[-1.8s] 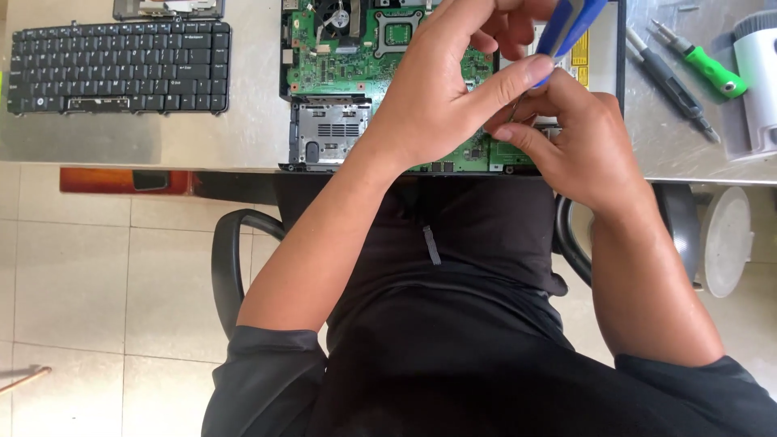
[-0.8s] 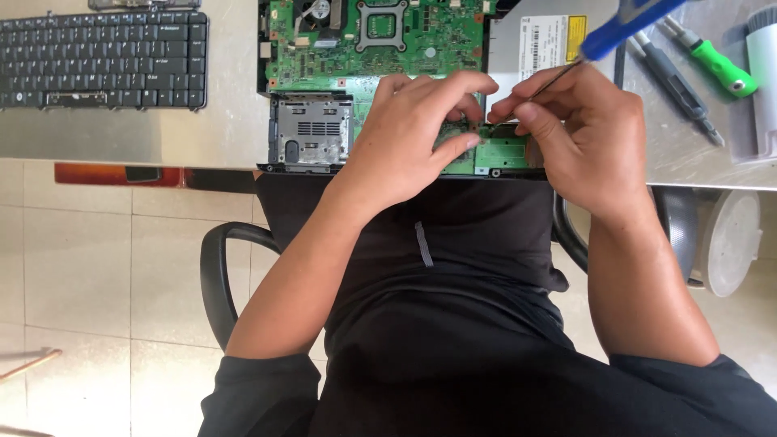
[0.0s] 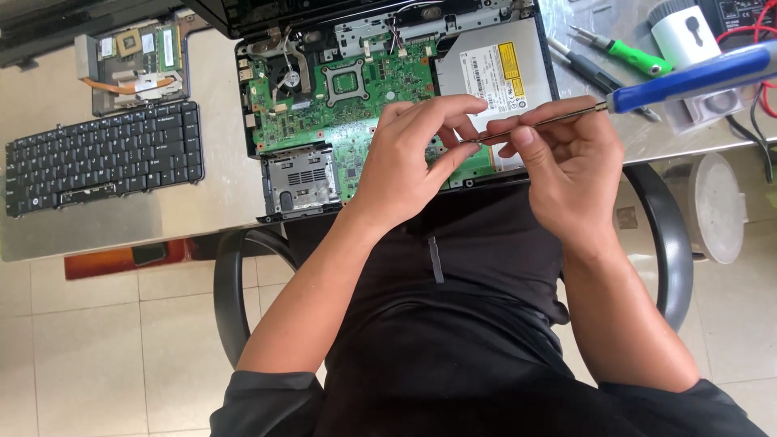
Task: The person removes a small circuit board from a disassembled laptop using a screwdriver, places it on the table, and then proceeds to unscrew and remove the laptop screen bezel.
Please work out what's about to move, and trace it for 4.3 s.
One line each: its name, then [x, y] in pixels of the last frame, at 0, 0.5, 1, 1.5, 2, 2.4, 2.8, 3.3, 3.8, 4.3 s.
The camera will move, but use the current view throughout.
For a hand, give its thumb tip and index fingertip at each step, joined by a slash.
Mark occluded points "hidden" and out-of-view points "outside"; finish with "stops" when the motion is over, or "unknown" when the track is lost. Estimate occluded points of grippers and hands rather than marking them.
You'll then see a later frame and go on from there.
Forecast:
blue-handled screwdriver: [625, 100] [544, 122] [602, 134] [659, 146] [639, 155] [646, 167] [637, 148] [617, 185] [630, 168] [669, 69]
left hand: [477, 148]/[480, 110] [286, 144]/[278, 114] [197, 101]/[174, 80] [508, 36]/[530, 18] outside unknown
right hand: [517, 126]/[529, 124] [520, 122]/[526, 129] [619, 105]/[617, 89] [646, 83]/[656, 78] [623, 98]/[624, 98] [634, 98]/[634, 97] [615, 90]/[608, 95] [608, 134]/[582, 144] [613, 122]/[575, 121] [613, 91]/[645, 78]

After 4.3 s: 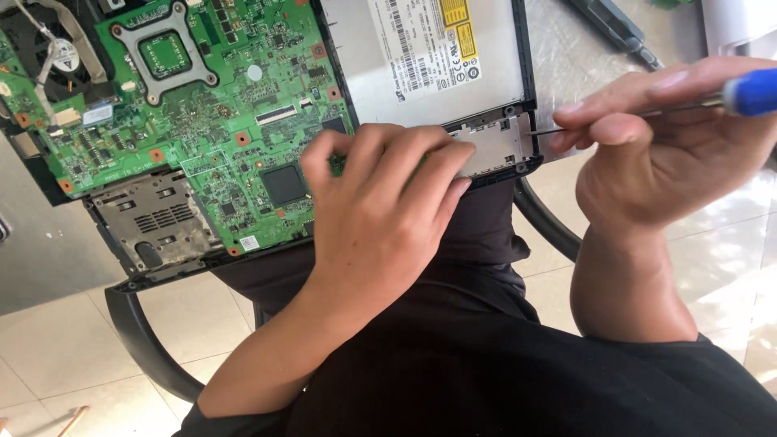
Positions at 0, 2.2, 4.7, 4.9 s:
blue-handled screwdriver: [722, 100] [686, 91] [657, 78] [641, 56]
left hand: [457, 158]/[456, 155] outside/[681, 166] [703, 139]/[625, 97] [620, 113]/[602, 77]
right hand: [618, 135]/[672, 89] [583, 105]/[566, 127] [543, 105]/[539, 115] [557, 100]/[557, 76]

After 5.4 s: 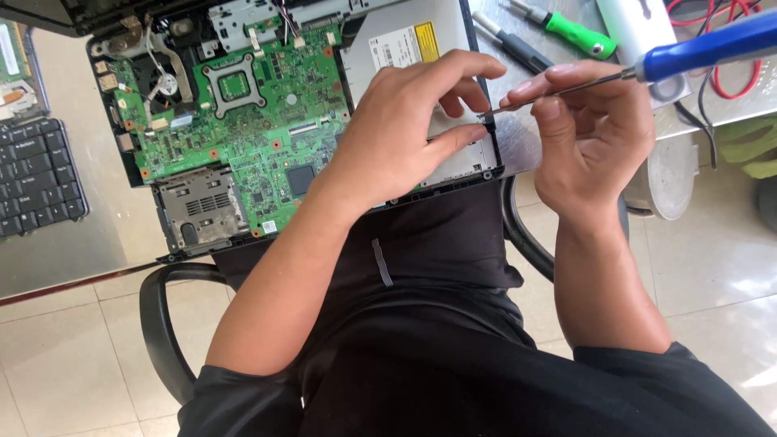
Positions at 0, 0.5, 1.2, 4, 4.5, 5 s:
blue-handled screwdriver: [656, 64] [720, 78] [657, 132] hidden hidden [514, 103]
left hand: [490, 139]/[499, 77] [494, 63]/[518, 16] outside unknown
right hand: [547, 90]/[560, 80] [606, 73]/[618, 69] [569, 102]/[574, 99] [494, 158]/[485, 154] [489, 154]/[489, 158] [497, 148]/[483, 155]

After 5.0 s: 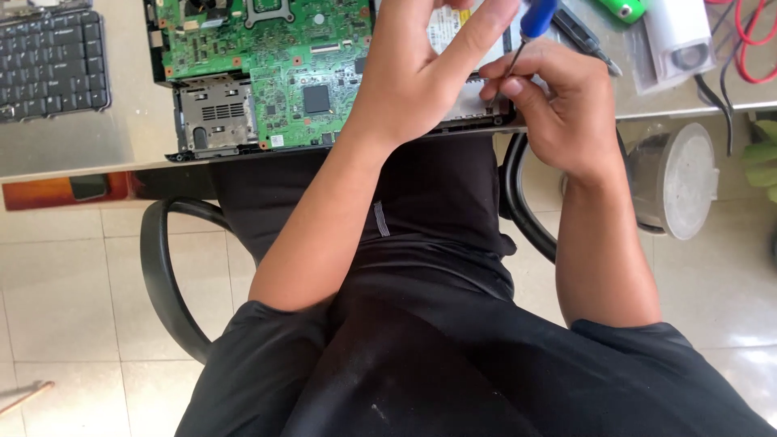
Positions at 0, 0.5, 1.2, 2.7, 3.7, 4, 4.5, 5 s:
blue-handled screwdriver: [534, 27] [550, 20] outside outside outside [629, 2] outside outside
small green circuit board with metal card cage: [458, 96] [458, 96] [458, 96] [458, 96] [444, 93] [444, 92] [447, 70] outside
left hand: [497, 3]/[474, 7] [486, 88]/[476, 68] [480, 101]/[486, 80] outside [411, 125]/[442, 17] [405, 113]/[438, 26] [406, 69]/[429, 16] [308, 61]/[274, 4]
right hand: [511, 76]/[496, 82] [486, 85]/[499, 83] [539, 52]/[532, 52] [617, 16]/[613, 15] [581, 17]/[582, 16] [574, 21]/[572, 21] [563, 30]/[561, 25] [575, 13]/outside

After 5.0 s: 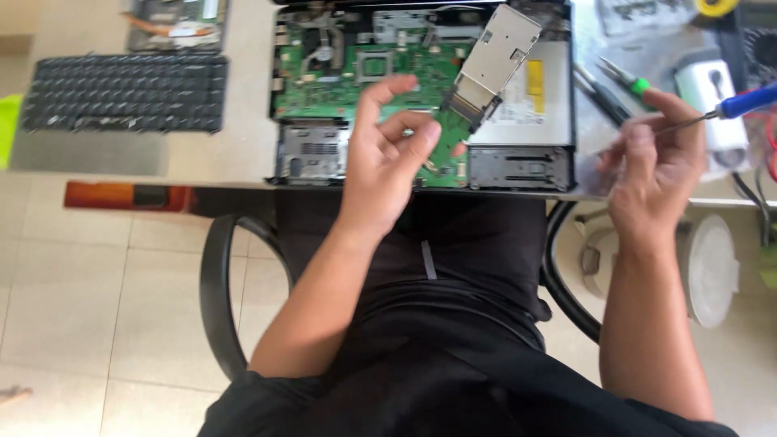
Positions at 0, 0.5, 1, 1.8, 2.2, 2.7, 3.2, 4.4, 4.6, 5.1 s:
blue-handled screwdriver: [719, 112] [621, 82] [612, 90] hidden hidden [580, 96] stops
small green circuit board with metal card cage: [481, 83] [375, 180] [389, 170] [455, 258] [477, 252] [462, 241] [370, 305] [407, 231] [411, 212] [327, 205]
left hand: [438, 131]/[417, 86] [380, 210]/[367, 165] [382, 196]/[386, 161] [438, 279]/[442, 227] [434, 271]/[452, 220] [412, 245]/[406, 229] [283, 300]/[249, 353] [305, 266]/[308, 251] [315, 232]/[335, 216] [289, 234]/[294, 212]
right hand: [644, 121]/[645, 99] [618, 132]/[626, 112] [611, 129]/[616, 113] [514, 251]/[530, 258] [527, 303]/[569, 256] [526, 240]/[551, 247] [476, 298]/[482, 297] [478, 210]/[508, 187] [479, 206]/[498, 178] [399, 211]/[421, 173]

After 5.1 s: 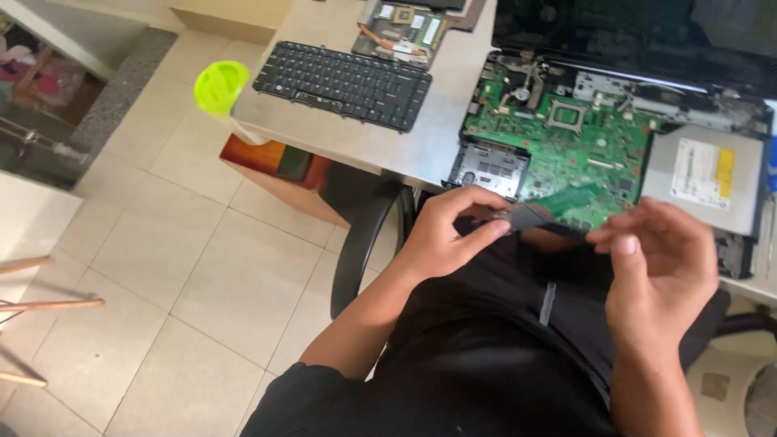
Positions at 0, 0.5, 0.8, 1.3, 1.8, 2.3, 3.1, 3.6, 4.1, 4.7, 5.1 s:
small green circuit board with metal card cage: [540, 210] [366, 14] outside [466, 11] [463, 9] [465, 11] [465, 29] stops
left hand: [506, 224]/[509, 207] [366, 43]/outside outside [465, 45]/[469, 8] [462, 47]/[465, 13] [468, 51]/[468, 12] [390, 35]/[374, 4] [389, 26]/outside [508, 90]/[504, 45] [532, 195]/[536, 141] [532, 198]/[531, 119]
right hand: [625, 232]/[647, 206] [497, 238]/[485, 257] [504, 269]/[496, 284] [494, 270]/[486, 285] [485, 274]/[477, 291] [476, 228]/[466, 250] [480, 233]/[474, 233] [480, 231]/[473, 232] [549, 270]/[527, 251] outside [696, 203]/[732, 168]

